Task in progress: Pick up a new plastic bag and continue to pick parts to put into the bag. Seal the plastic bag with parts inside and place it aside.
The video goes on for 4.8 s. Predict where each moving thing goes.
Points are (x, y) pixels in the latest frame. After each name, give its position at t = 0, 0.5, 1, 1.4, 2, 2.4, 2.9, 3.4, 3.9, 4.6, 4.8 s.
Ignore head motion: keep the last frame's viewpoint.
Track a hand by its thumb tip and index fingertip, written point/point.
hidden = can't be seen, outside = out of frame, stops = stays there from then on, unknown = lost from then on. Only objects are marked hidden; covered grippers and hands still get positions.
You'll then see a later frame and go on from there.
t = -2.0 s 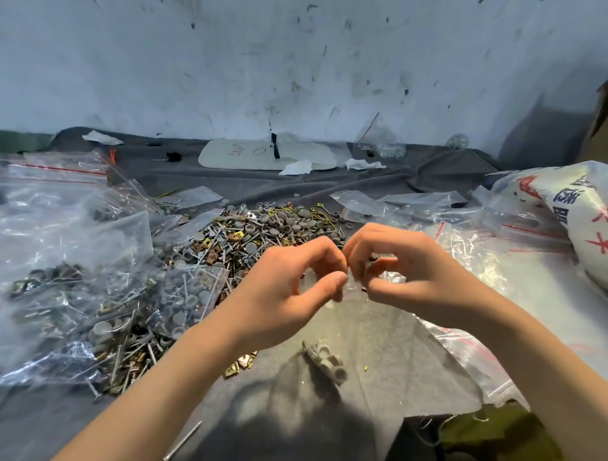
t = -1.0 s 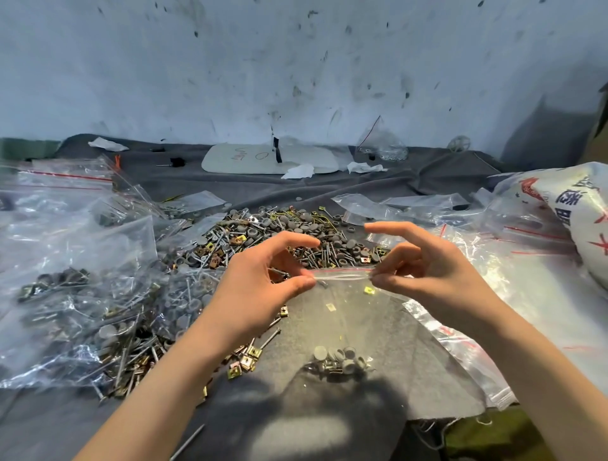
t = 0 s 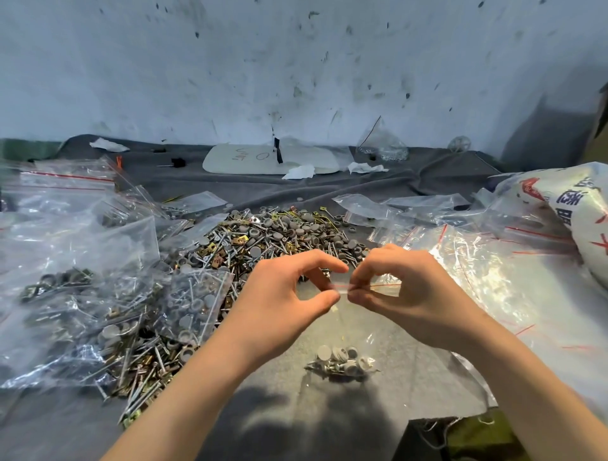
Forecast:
clear zip bag of screws and caps: (343, 332) (341, 332) (339, 333) (339, 332) (338, 337) (340, 346) (277, 282) (87, 256) (88, 247) stops
clear zip bag of screws and caps: (191, 303) (191, 303) (191, 303) (191, 303) (191, 303) (191, 303) (191, 303) (191, 303) (187, 303) (73, 211) (96, 205)
left hand: (343, 293)/(354, 271) (339, 291)/(338, 292) (338, 294)/(338, 298) (346, 294)/(339, 297) (351, 300)/(348, 302) (349, 315)/(337, 326) (270, 233)/(274, 253) (161, 232)/(142, 218) (213, 291)/(205, 303) (8, 173)/outside (115, 201)/(91, 156)
right hand: (344, 296)/(349, 294) (340, 299)/(351, 294) (356, 297)/(367, 297) (361, 293)/(368, 297) (353, 301)/(369, 307) (345, 311)/(351, 324) (361, 271)/(356, 273) (366, 288)/(364, 284) (368, 285)/(367, 283) (371, 289)/(367, 286) (388, 290)/(390, 287)

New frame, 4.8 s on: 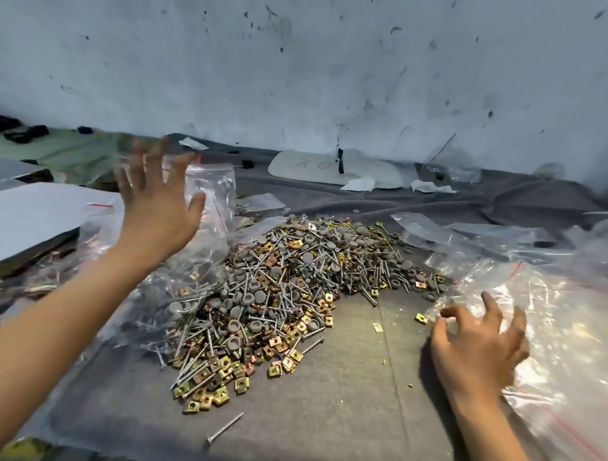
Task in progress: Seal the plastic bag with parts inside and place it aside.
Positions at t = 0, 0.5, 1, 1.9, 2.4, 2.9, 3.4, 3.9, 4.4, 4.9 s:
clear zip bag with red seal: hidden (479, 314) (424, 280) (384, 308) (392, 311) (380, 313) (381, 310) (390, 311) (398, 303) (429, 330)
left hand: (197, 195)/(185, 154) (404, 327)/(419, 301) (389, 290)/(395, 277) (366, 293)/(372, 302) (338, 282)/(334, 263) (428, 354)/(417, 318) (414, 349)/(423, 311) (410, 358)/(425, 308) (399, 333)/(407, 331) (413, 327)/(410, 345)
right hand: (444, 322)/(446, 320) (446, 325)/(459, 321) (400, 318)/(390, 291) (427, 309)/(426, 291) (440, 317)/(445, 296) (424, 325)/(434, 314) (420, 327)/(433, 315) (424, 321)/(431, 307) (424, 329)/(423, 312) (456, 316)/(443, 299)

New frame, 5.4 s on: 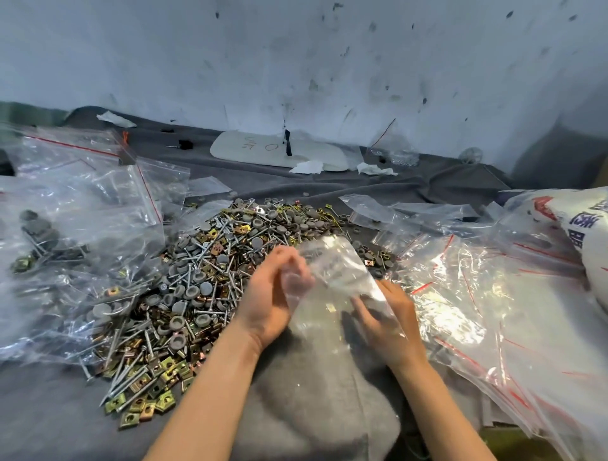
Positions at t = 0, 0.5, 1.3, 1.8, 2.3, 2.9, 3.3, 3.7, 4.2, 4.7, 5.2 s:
clear zip bag with red seal: (340, 290) (335, 314) (335, 324) (344, 322) (339, 328) (332, 333) (338, 322) (330, 311) (317, 298) (316, 298) (328, 288)
long silver screw: hidden hidden (358, 236) (337, 288) (313, 346) (311, 351) (319, 342) (331, 354) hidden hidden hidden
long silver screw: hidden hidden hidden hidden hidden hidden (326, 247) (325, 347) hidden hidden hidden
left hand: (299, 250)/(307, 260) (306, 277)/(309, 285) (315, 281)/(315, 294) (308, 278)/(310, 286) (305, 276)/(311, 286) (298, 275)/(303, 289) (300, 274)/(304, 286) (301, 264)/(310, 259) (290, 262)/(296, 267) (284, 260)/(292, 265) (299, 263)/(309, 256)
right hand: (355, 302)/(353, 296) (353, 273)/(352, 272) (369, 236)/(365, 231) (342, 233)/(335, 235) (322, 277)/(325, 268) (314, 258)/(315, 256) (322, 235)/(329, 228) (323, 234)/(323, 241) (340, 264)/(340, 264) (325, 266)/(330, 271) (343, 210)/(341, 210)

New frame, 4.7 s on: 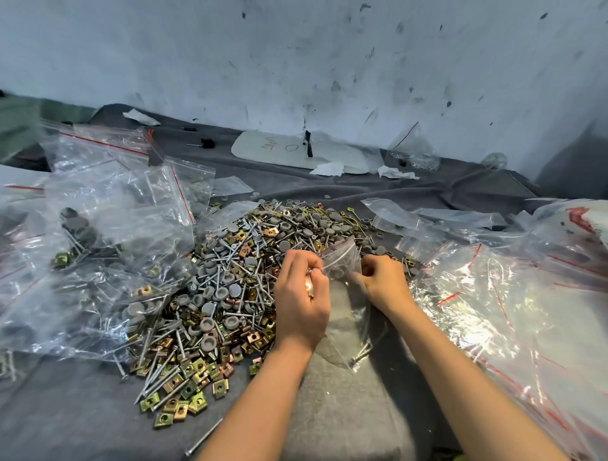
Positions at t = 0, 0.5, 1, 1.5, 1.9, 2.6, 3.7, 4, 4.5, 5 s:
clear zip bag with red seal: (347, 306) (361, 297) (361, 296) (351, 296) (351, 297) (350, 297) (360, 302) (362, 301) (354, 298) (354, 296)
long silver screw: hidden (369, 219) (355, 331) hidden hidden hidden hidden hidden hidden hidden
long silver screw: hidden hidden hidden hidden hidden hidden (359, 228) (343, 335) stops
left hand: (315, 267)/(322, 272) (331, 270)/(341, 264) (330, 271)/(342, 261) (327, 270)/(339, 261) (322, 272)/(333, 263) (324, 270)/(333, 264) (332, 266)/(344, 259) (330, 272)/(341, 261) (326, 273)/(338, 262) (324, 268)/(334, 261)
right hand: (350, 272)/(355, 278) (377, 217)/(375, 218) (374, 229)/(366, 223) (350, 275)/(360, 282) (349, 260)/(361, 283) (342, 272)/(350, 278) (351, 223)/(360, 211) (357, 216)/(355, 213) (354, 263)/(357, 274) (370, 251)/(371, 250)

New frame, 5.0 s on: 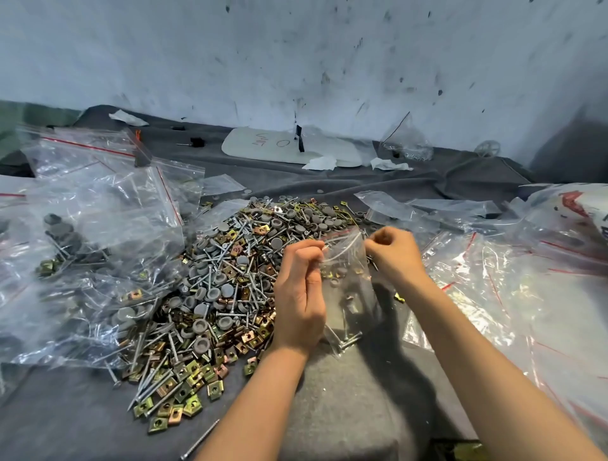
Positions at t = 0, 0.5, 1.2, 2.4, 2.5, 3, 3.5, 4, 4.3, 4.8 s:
clear zip bag with red seal: (347, 291) (351, 295) (348, 292) (357, 300) (358, 300) (353, 297) (354, 296) (358, 299) (356, 296) (352, 295)
long silver screw: hidden (337, 239) (346, 326) (351, 331) (351, 331) hidden hidden hidden hidden hidden
long silver screw: hidden hidden hidden (355, 225) (351, 230) (344, 307) (343, 308) hidden hidden hidden
left hand: (316, 265)/(326, 256) (316, 268)/(326, 256) (314, 265)/(326, 256) (325, 266)/(338, 257) (326, 263)/(336, 259) (321, 269)/(332, 263) stops
right hand: (364, 245)/(364, 243) (328, 223)/(328, 219) (357, 259)/(359, 263) (365, 227)/(350, 208) (359, 228)/(346, 207) (371, 238)/(364, 234) (374, 267)/(370, 260) (347, 226)/(344, 223) (370, 222)/(361, 218) (364, 259)/(364, 253)

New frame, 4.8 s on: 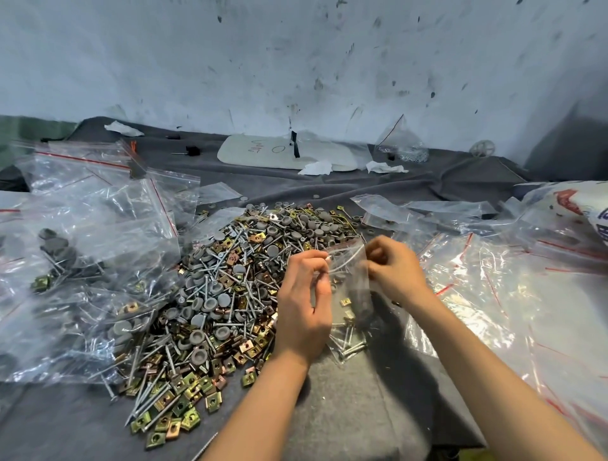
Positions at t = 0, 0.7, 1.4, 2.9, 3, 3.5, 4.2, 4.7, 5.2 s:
clear zip bag with red seal: (349, 301) (346, 301) (350, 304) (353, 299) (353, 299) (352, 302) (353, 311) (353, 313) (342, 319)
square brass clip nut: hidden hidden hidden (380, 269) (381, 268) (355, 216) hidden hidden hidden
left hand: (321, 274)/(329, 270) (321, 274)/(330, 268) (326, 275)/(333, 267) (330, 278)/(338, 271) (330, 278)/(337, 271) (330, 279)/(336, 268) (329, 289)/(334, 279) (326, 289)/(333, 282) (318, 286)/(320, 275)
right hand: (361, 263)/(361, 258) (344, 302)/(344, 296) (344, 241)/(341, 236) (384, 274)/(383, 265) (385, 271)/(386, 263) (356, 218)/(354, 216) (308, 249)/(308, 244) (310, 253)/(306, 245) (256, 237)/(253, 231)

